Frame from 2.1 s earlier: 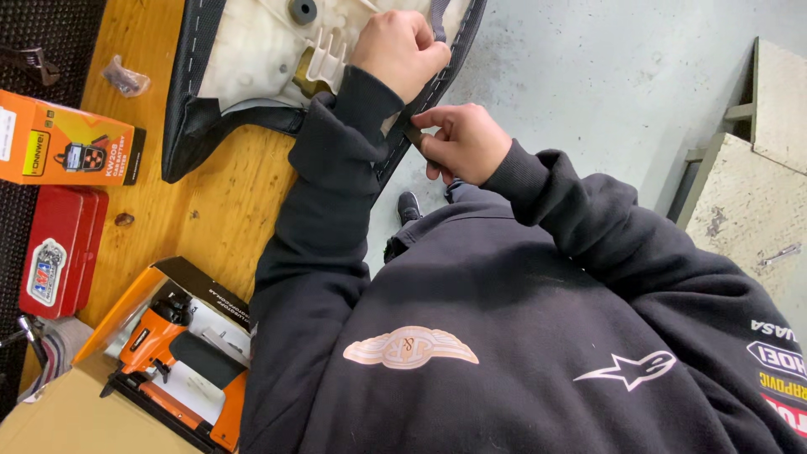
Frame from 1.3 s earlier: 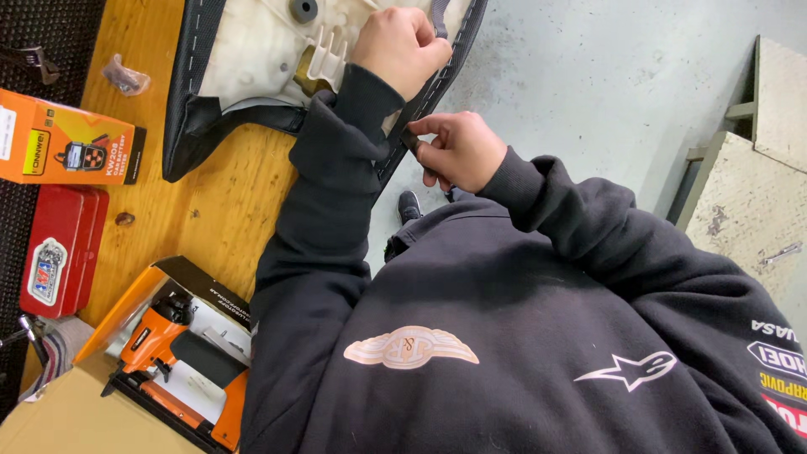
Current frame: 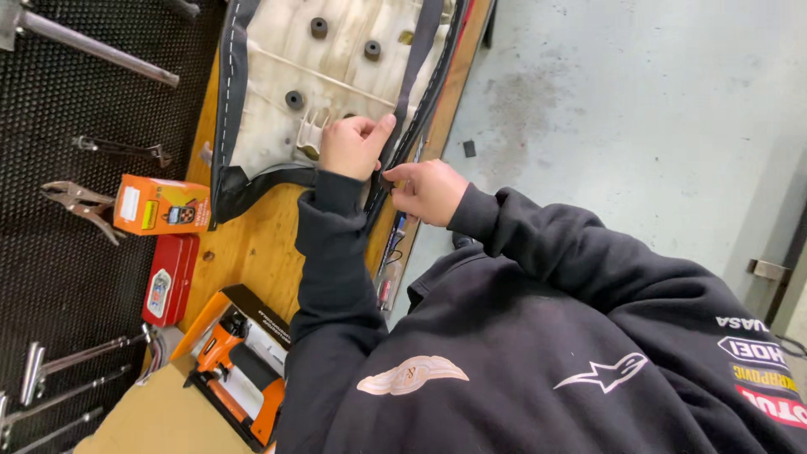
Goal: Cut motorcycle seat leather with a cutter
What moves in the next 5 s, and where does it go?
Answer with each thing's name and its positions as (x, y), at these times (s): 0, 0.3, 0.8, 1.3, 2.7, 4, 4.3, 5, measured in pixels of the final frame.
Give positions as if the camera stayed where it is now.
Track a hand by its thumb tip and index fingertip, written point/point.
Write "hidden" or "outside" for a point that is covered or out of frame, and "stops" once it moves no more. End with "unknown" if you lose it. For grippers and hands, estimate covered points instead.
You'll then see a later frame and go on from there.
metal cutter blade: (388, 184) (385, 184) (378, 183) (374, 185) (360, 188) (351, 197) stops
long leather strip: (415, 63) (410, 56) (397, 80) (372, 119) (356, 137) (352, 143) (352, 144) (346, 146)
left hand: (394, 118)/(386, 139) (365, 125)/(361, 148) (355, 163)/(358, 167) (351, 172)/(356, 168) (351, 173)/(351, 175) (348, 171)/(346, 176) (349, 170)/(345, 175) (345, 187)/(335, 195)
right hand: (398, 191)/(388, 178) (394, 191)/(382, 177) (389, 191)/(376, 177) (382, 199)/(380, 182) (359, 191)/(365, 188) (353, 201)/(354, 198) (356, 209)/(354, 199) (344, 200)/(357, 197)

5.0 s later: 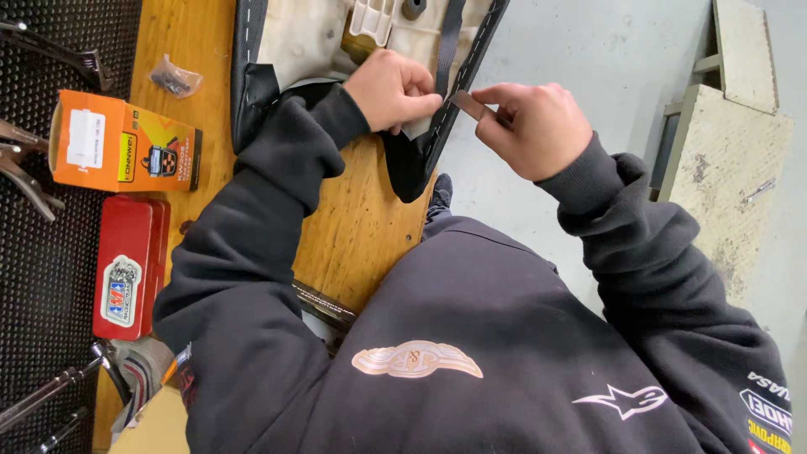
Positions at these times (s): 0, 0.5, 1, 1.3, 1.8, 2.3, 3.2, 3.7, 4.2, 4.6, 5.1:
metal cutter blade: (469, 105) (463, 99) (459, 98) (459, 97) (461, 102) (467, 106) (464, 110) (465, 112) (459, 114) (456, 117) (452, 124)
right hand: (469, 109)/(472, 107) (465, 103)/(463, 100) (471, 100)/(462, 94) (473, 103)/(463, 98) (465, 102)/(465, 100) (465, 105)/(472, 107) (460, 108)/(468, 114) (460, 111)/(467, 120) (457, 113)/(460, 122) (464, 123)/(458, 123) (470, 133)/(451, 125)

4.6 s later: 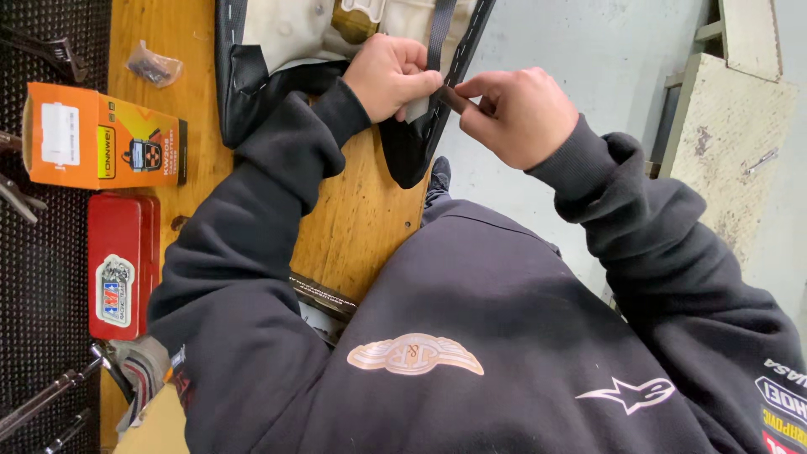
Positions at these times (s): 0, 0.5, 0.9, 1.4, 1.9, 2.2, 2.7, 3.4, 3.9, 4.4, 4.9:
metal cutter blade: (453, 100) (450, 107) (446, 111) (445, 112) (449, 116) (449, 117) (445, 119) (445, 124) (441, 127) (437, 127) (498, 151)
long leather strip: (439, 33) (439, 33) (440, 30) (440, 31) (439, 29) (438, 30) (438, 30) (435, 28) (434, 28) (429, 25) outside
left hand: (441, 78)/(420, 88) (440, 79)/(419, 89) (441, 78)/(422, 86) (440, 79)/(422, 89) (440, 78)/(419, 88) (440, 77)/(422, 87) (440, 76)/(420, 86) (437, 71)/(424, 81) (437, 68)/(421, 79) (429, 76)/(408, 81) (428, 58)/(415, 75)
right hand: (462, 106)/(455, 106) (468, 115)/(449, 108) (466, 129)/(440, 118) (464, 127)/(442, 119) (469, 128)/(445, 117) (470, 131)/(444, 120) (464, 132)/(440, 122) (463, 134)/(442, 125) (459, 138)/(436, 130) (462, 142)/(438, 124) (524, 170)/(501, 144)

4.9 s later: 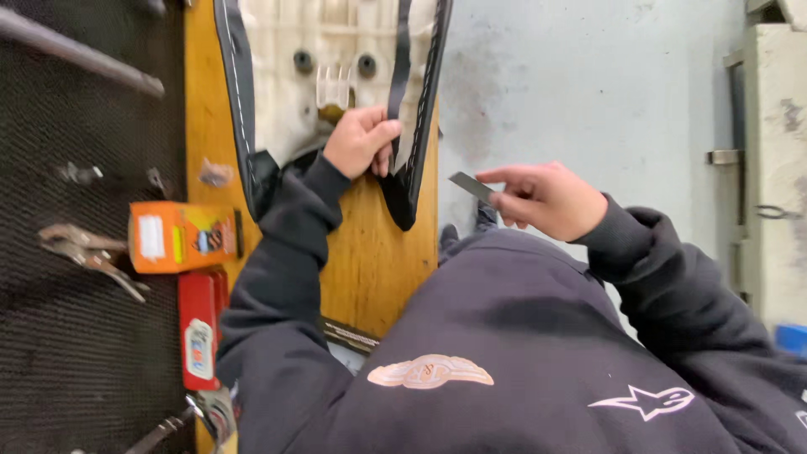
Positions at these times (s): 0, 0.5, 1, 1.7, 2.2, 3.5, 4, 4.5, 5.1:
motorcycle seat with white base and black leather: (334, 57) (334, 57) (334, 57) (334, 57) (334, 57) outside outside outside outside
metal cutter blade: (473, 187) (514, 194) (506, 205) (600, 106) outside outside outside outside outside
long leather strip: (400, 63) (312, 64) (264, 281) (271, 282) stops
left hand: (399, 125)/(393, 140) (304, 107)/(284, 107) (212, 225)/(220, 234) (488, 112)/(478, 120) (464, 53)/(456, 76) (449, 22)/(430, 46) unknown
right hand: (499, 199)/(475, 180) (534, 209)/(519, 197) (524, 214)/(507, 207) (609, 125)/(602, 129) (655, 21)/(648, 25) outside outside outside outside

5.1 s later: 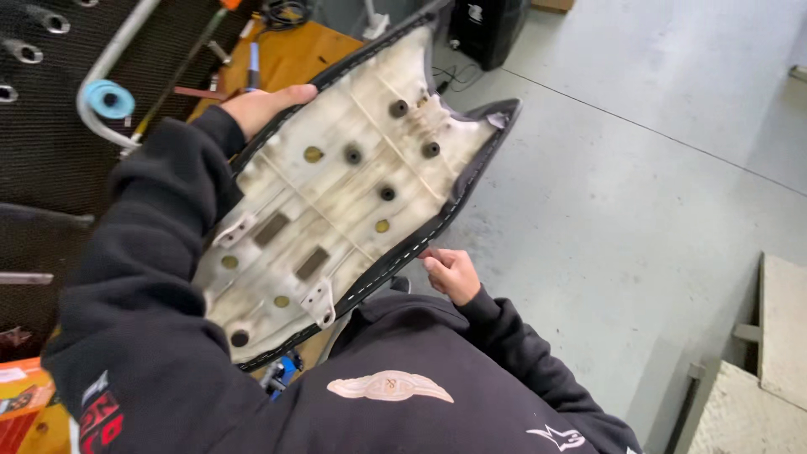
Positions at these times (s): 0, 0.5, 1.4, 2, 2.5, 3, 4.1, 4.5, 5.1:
motorcycle seat with white base and black leather: (334, 202) (290, 189) (278, 175) (250, 204) (247, 202) (277, 191) (280, 193) stops
metal cutter blade: (427, 255) (437, 232) (457, 189) (304, 164) (157, 140) (154, 161) (149, 174) (147, 244) (158, 264)
left hand: (302, 84)/(287, 110) (245, 80)/(253, 99) (157, 220)/(154, 227) (245, 252)/(260, 275) (224, 247)/(248, 273) (188, 261)/(203, 272) (158, 295)/(156, 294) (162, 285)/(163, 285) (163, 280)/(171, 289)
right hand: (424, 259)/(419, 259) (378, 240)/(375, 237) (456, 191)/(437, 200) (312, 167)/(329, 176) (166, 143)/(184, 147) (164, 161)/(184, 164) (155, 171)/(173, 172) (146, 232)/(149, 228) (158, 253)/(157, 244)

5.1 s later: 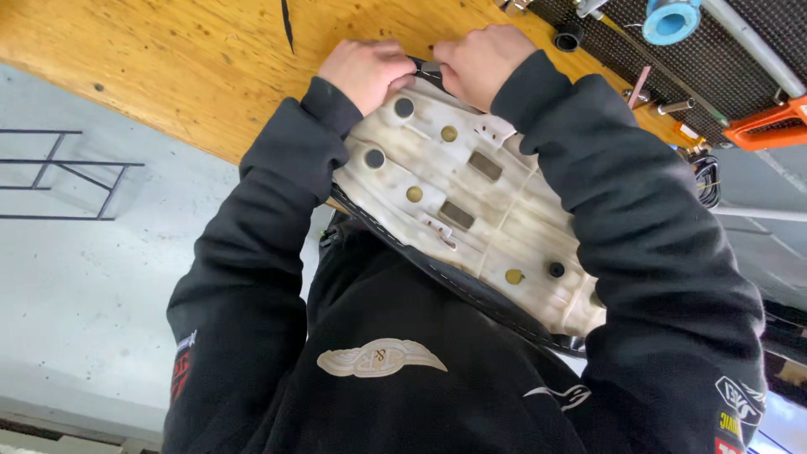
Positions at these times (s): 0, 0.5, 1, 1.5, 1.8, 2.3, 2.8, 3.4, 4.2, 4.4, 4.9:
right hand: (446, 70)/(456, 63) (439, 71)/(446, 65) (435, 66)/(446, 67) (438, 69)/(436, 73) (439, 72)/(440, 77) (446, 75)/(446, 79) (452, 78)/(451, 82) (459, 79)/(458, 86) (471, 85)/(471, 95) (469, 87)/(471, 96) (471, 81)/(479, 85)

